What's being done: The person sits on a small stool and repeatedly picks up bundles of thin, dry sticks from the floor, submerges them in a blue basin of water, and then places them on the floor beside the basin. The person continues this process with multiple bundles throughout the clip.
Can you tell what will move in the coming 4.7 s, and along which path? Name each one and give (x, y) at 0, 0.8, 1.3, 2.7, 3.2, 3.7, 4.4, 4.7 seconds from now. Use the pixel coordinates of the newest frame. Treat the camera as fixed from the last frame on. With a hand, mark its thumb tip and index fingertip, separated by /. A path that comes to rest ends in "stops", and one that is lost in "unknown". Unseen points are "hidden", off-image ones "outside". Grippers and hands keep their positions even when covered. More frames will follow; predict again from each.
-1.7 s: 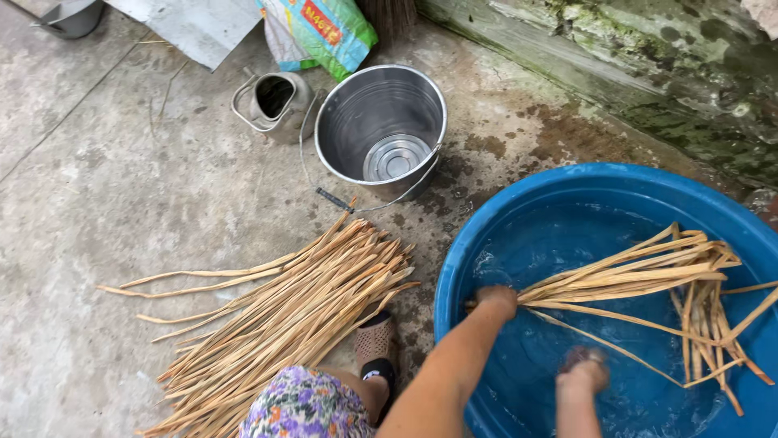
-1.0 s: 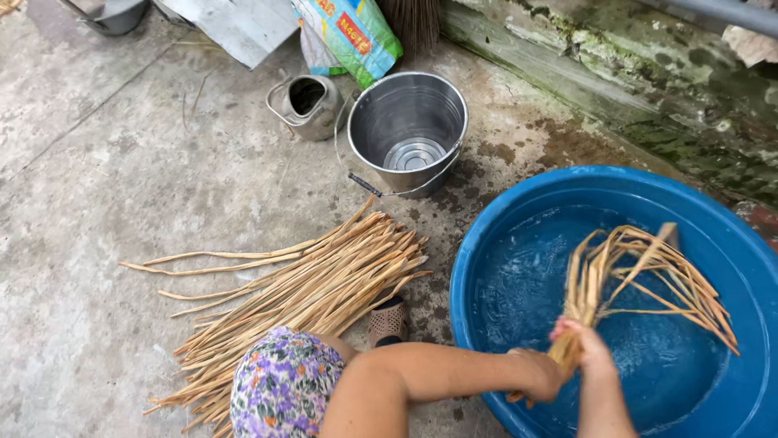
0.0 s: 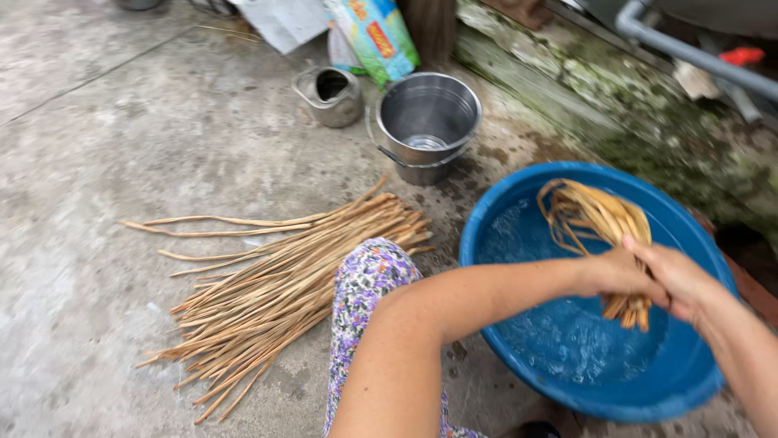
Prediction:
bundle of thin tan sticks: (614, 225) (738, 264) outside outside stops
left hand: (671, 303)/(663, 303) (686, 169)/(692, 172) outside (414, 164)/(409, 159) (290, 236)/(281, 224) (334, 275)/(321, 229) (337, 280)/(323, 254) (325, 263)/(310, 252)
right hand: (626, 238)/(612, 254) (748, 407)/outside outside (729, 385)/(746, 388) (660, 311)/(660, 281) (738, 417)/(732, 380) outside/(772, 418) (745, 417)/(740, 380)

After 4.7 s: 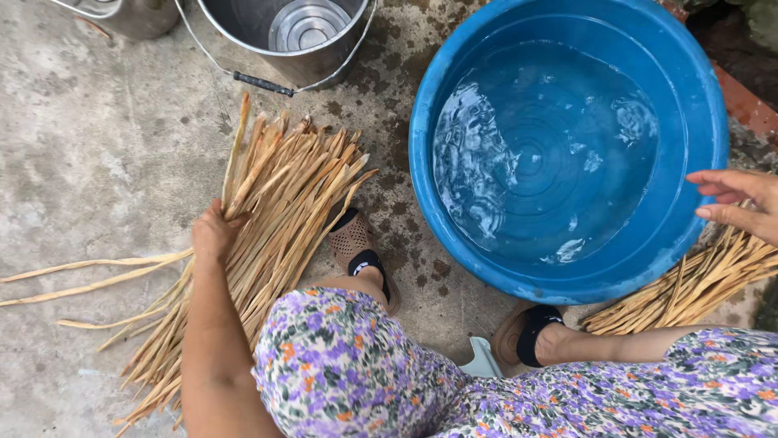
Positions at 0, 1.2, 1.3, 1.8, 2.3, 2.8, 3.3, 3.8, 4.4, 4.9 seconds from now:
bundle of thin tan sticks: (213, 237) outside (511, 4) (505, 90) (482, 103) (483, 88) (472, 89) (493, 103) (486, 95) (498, 96)
left hand: (250, 213)/(225, 208) (535, 82)/(565, 56) (529, 122)/(586, 97) (430, 173)/(411, 150) (490, 207)/(473, 206) (471, 187)/(482, 185) (450, 177)/(464, 182) (470, 186)/(474, 196) (445, 165)/(460, 183) (501, 201)/(492, 204)
right hand: (699, 213)/(695, 177) (667, 261)/(668, 222) (658, 255)/(657, 218) (577, 171)/(592, 154) (500, 196)/(495, 209) (466, 188)/(478, 184) (455, 191)/(463, 185) (496, 183)/(485, 184) (454, 196)/(460, 181) (474, 186)/(467, 180)

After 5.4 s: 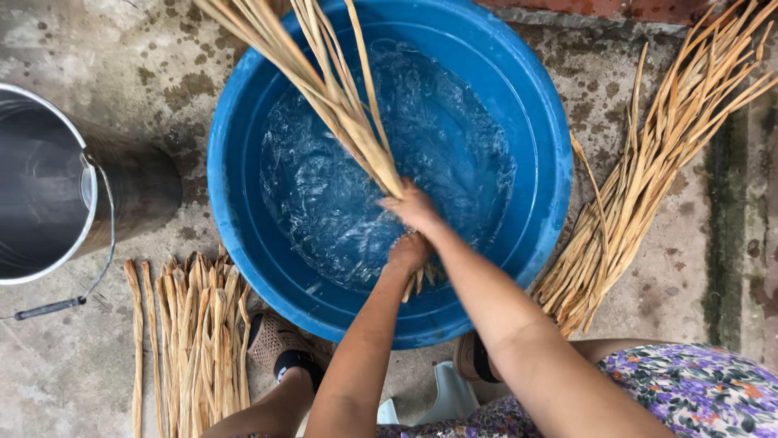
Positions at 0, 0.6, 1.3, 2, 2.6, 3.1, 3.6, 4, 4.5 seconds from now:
bundle of thin tan sticks: (343, 116) (295, 132) (344, 140) (338, 142) (369, 197) (385, 199) (374, 203) (392, 206) (440, 236)
left hand: (437, 237)/(419, 237) (336, 185)/(369, 174) (368, 187)/(391, 185) (326, 188)/(332, 186) (382, 216)/(376, 218) (352, 186)/(393, 189) (351, 186)/(377, 174) (393, 185)/(403, 184) (452, 247)/(441, 226)
right hand: (375, 201)/(389, 179) (336, 204)/(358, 170) (387, 176)/(390, 171) (374, 190)/(385, 183) (376, 170)/(393, 150) (365, 176)/(378, 154) (359, 183)/(355, 173) (391, 170)/(396, 151) (390, 197)/(399, 175)

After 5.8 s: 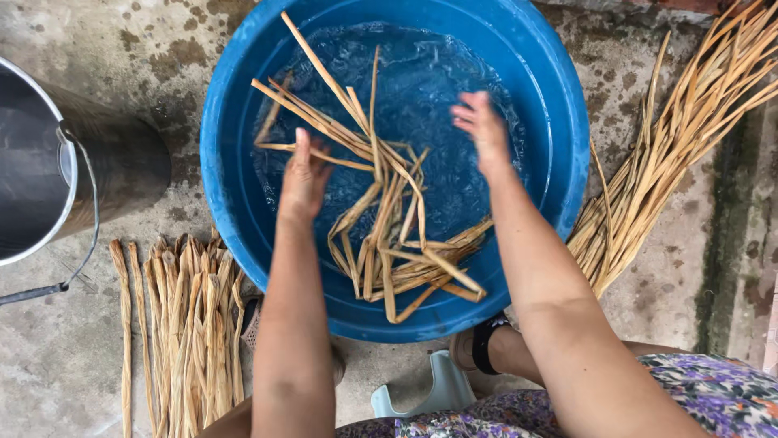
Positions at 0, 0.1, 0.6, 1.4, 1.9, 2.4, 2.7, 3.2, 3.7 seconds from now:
bundle of thin tan sticks: (387, 201) (387, 201) (372, 200) (358, 104) (316, 92) (335, 98) (340, 118) (354, 118) (357, 120)
left hand: (298, 135)/(313, 135) (304, 154)/(307, 162) (358, 180)/(387, 171) (415, 87)/(382, 56) (355, 181)/(330, 157) (363, 182)/(356, 173) (384, 216)/(374, 215) (377, 198)/(369, 191) (398, 222)/(390, 219)
right hand: (482, 90)/(461, 91) (503, 103)/(484, 107) (355, 185)/(364, 166) (467, 121)/(394, 85) (386, 169)/(406, 137) (393, 187)/(390, 170) (405, 184)/(402, 179) (397, 198)/(394, 196) (387, 225)/(382, 216)

